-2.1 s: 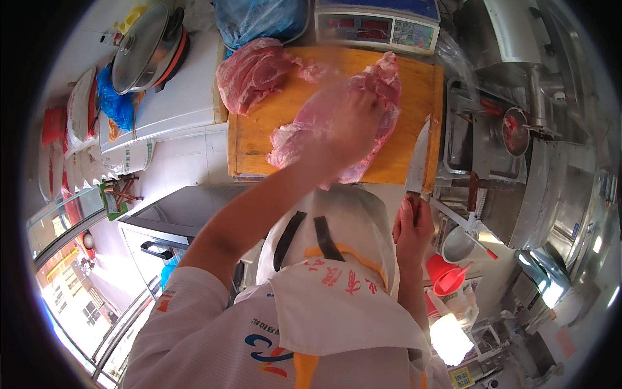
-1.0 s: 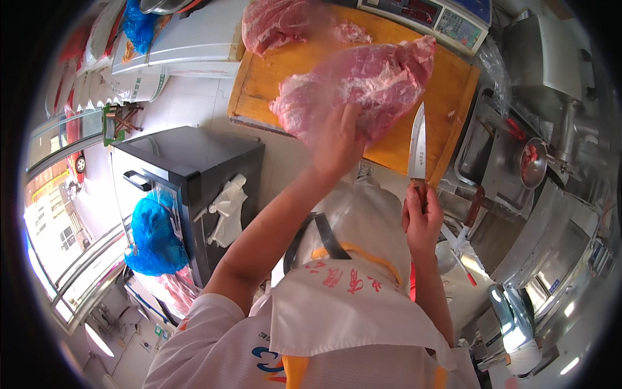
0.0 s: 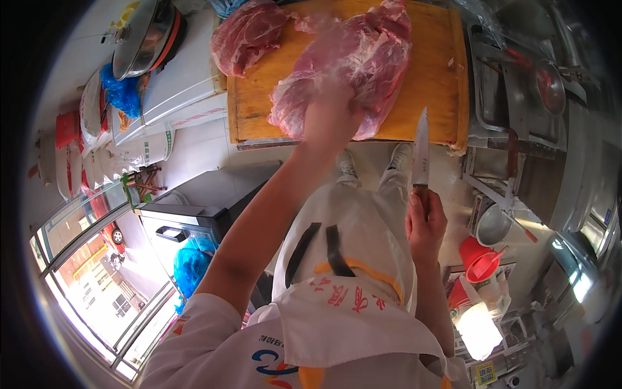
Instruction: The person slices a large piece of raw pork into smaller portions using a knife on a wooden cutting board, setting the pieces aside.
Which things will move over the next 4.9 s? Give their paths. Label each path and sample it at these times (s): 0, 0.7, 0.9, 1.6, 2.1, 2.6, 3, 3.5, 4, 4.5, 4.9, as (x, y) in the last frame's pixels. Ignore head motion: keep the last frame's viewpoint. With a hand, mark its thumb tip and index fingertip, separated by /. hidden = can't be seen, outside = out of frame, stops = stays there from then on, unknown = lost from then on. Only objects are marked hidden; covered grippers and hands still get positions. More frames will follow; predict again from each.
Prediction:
knife with wooden handle: (421, 167) (388, 150) (379, 143) (376, 134) (375, 119) (387, 127) (451, 136) (430, 136) (382, 128) (387, 129) (381, 123)
left hand: (351, 103)/(352, 96) (344, 108)/(341, 104) (341, 108)/(341, 104) (344, 99)/(340, 98) (348, 99)/(345, 99) (347, 102)/(343, 104) (348, 103)/(345, 97) (346, 105)/(345, 95) (339, 108)/(342, 110) (343, 117)/(340, 114) (339, 124)/(338, 125)
right hand: (412, 199)/(411, 196) (390, 178)/(405, 168) (381, 170)/(396, 158) (377, 158)/(392, 151) (374, 148)/(391, 142) (385, 151)/(403, 145) (436, 170)/(448, 162) (425, 174)/(428, 164) (397, 163)/(398, 152) (409, 146)/(411, 138) (409, 138)/(409, 130)

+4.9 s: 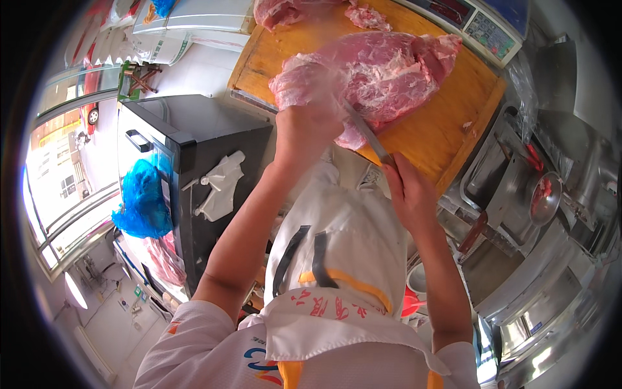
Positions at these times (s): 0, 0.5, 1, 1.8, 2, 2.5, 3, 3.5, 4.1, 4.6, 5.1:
knife with wooden handle: (372, 141) (363, 144) (358, 150) (398, 167) (400, 167) (410, 163) (404, 159) (388, 153) (373, 151) stops
left hand: (334, 122)/(332, 122) (313, 121)/(315, 128) (280, 128)/(278, 138) (347, 34)/(331, 25) (312, 31)/(300, 31) (354, 118)/(362, 107) (355, 117)/(355, 109) (355, 119)/(357, 112) (354, 113)/(352, 105) (346, 110)/(346, 107) (344, 118)/(342, 116)
right hand: (390, 169)/(394, 162) (376, 171)/(383, 161) (373, 185)/(377, 174) (397, 200)/(394, 191) (398, 201)/(395, 191) (408, 196)/(402, 192) (405, 193)/(400, 185) (390, 187)/(390, 180) (374, 183)/(376, 182) (377, 182)/(383, 178) (385, 180)/(388, 177)

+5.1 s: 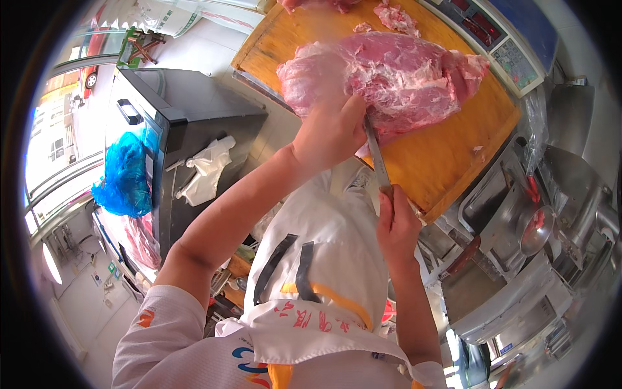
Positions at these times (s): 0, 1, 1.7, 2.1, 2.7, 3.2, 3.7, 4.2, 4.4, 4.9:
knife with wooden handle: (378, 162) (410, 178) (371, 139) (334, 133) (318, 163) (322, 161) (335, 143) (339, 141) (329, 124) (349, 139)
left hand: (353, 118)/(353, 116) (327, 129)/(337, 125) (320, 90)/(332, 67) (316, 91)/(326, 74) (312, 81)/(326, 57) (312, 82)/(321, 61) (329, 71)/(329, 55) (325, 76)/(315, 63) (326, 79)/(315, 66) (324, 89)/(325, 63)
right hand: (386, 191)/(389, 187) (408, 217)/(411, 205) (366, 183)/(373, 171) (320, 172)/(327, 167) (304, 200)/(312, 198) (305, 202)/(312, 199) (317, 182)/(327, 179) (320, 177)/(334, 169) (307, 162)/(328, 154) (334, 188)/(356, 170)

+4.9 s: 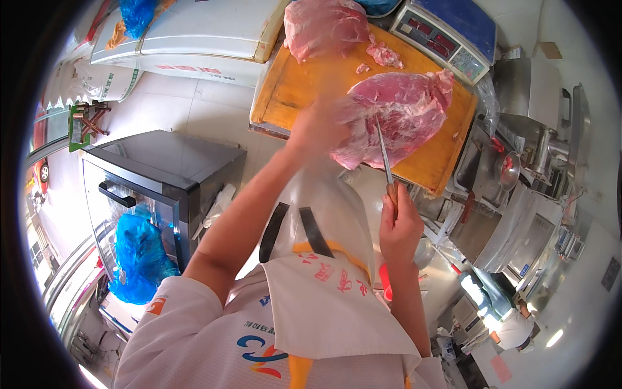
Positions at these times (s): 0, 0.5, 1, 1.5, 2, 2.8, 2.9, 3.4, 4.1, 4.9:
knife with wooden handle: (386, 163) (411, 169) (416, 165) (419, 152) (375, 113) (352, 110) (349, 107) (367, 116) (432, 126) (393, 139)
left hand: (350, 129)/(336, 104) (366, 92)/(362, 74) (361, 84)/(355, 87) (354, 127)/(336, 118) (347, 129)/(341, 128) (350, 139)/(342, 124) (351, 139)/(344, 124) (347, 146)/(342, 129) (375, 111)/(384, 75) (394, 102)/(420, 86)
right hand: (389, 199)/(398, 183) (407, 200)/(411, 192) (415, 200)/(421, 189) (419, 167)/(423, 146) (394, 127)/(392, 110) (376, 118)/(376, 107) (377, 114)/(375, 102) (390, 128)/(388, 116) (438, 156)/(424, 154) (373, 163)/(380, 159)

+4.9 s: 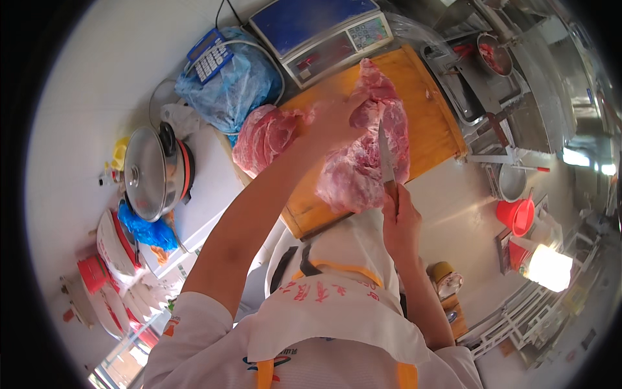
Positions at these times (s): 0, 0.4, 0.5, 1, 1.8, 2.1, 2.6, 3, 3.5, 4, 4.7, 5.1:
knife with wooden handle: (387, 165) (382, 151) (376, 156) (371, 157) (380, 153) (381, 143) (396, 151) (377, 143) (382, 139) (391, 147) (366, 157) (362, 162)
left hand: (363, 133)/(365, 99) (369, 126)/(374, 96) (369, 125)/(374, 95) (362, 118)/(367, 92) (355, 118)/(360, 98) (354, 118)/(361, 99) (378, 116)/(373, 97) (367, 110)/(366, 95) (368, 110)/(364, 96) (359, 107)/(358, 90) (360, 118)/(363, 97) (361, 112)/(362, 93)
right hand: (389, 198)/(393, 187) (373, 179)/(382, 172) (368, 188)/(378, 181) (365, 186)/(376, 181) (375, 182)/(385, 170) (378, 172)/(387, 161) (391, 181)/(402, 167) (375, 168)/(385, 157) (379, 170)/(390, 161) (392, 174)/(400, 168) (357, 189)/(364, 182) (354, 193)/(360, 192)

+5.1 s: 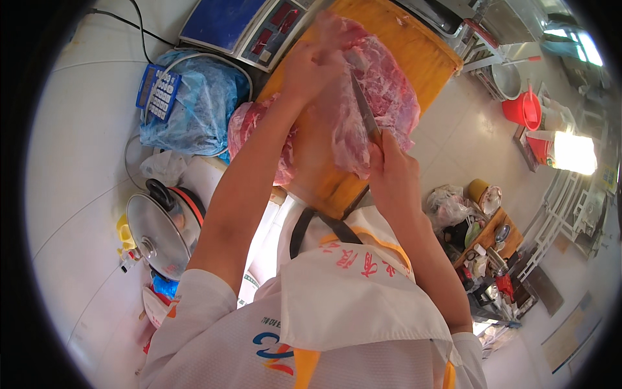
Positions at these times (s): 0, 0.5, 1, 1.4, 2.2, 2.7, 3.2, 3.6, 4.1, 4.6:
knife with wooden handle: (367, 117) (364, 124) (373, 167) (372, 140) (353, 167) (346, 179) (346, 168) (338, 188) (360, 166) (338, 159)
left hand: (339, 68)/(329, 49) (337, 69)/(328, 49) (348, 102)/(334, 54) (336, 97)/(327, 56) (333, 95)/(333, 56) (328, 97)/(334, 55) (329, 101)/(330, 63) (336, 100)/(331, 77) (344, 101)/(335, 83) (339, 95)/(332, 80)
right hand: (374, 153)/(379, 149) (370, 162)/(374, 160) (384, 199)/(387, 189) (377, 175)/(381, 168) (358, 193)/(364, 192) (350, 207)/(358, 202) (346, 205)/(352, 200) (341, 217)/(346, 216) (354, 201)/(358, 198) (325, 197)/(333, 189)

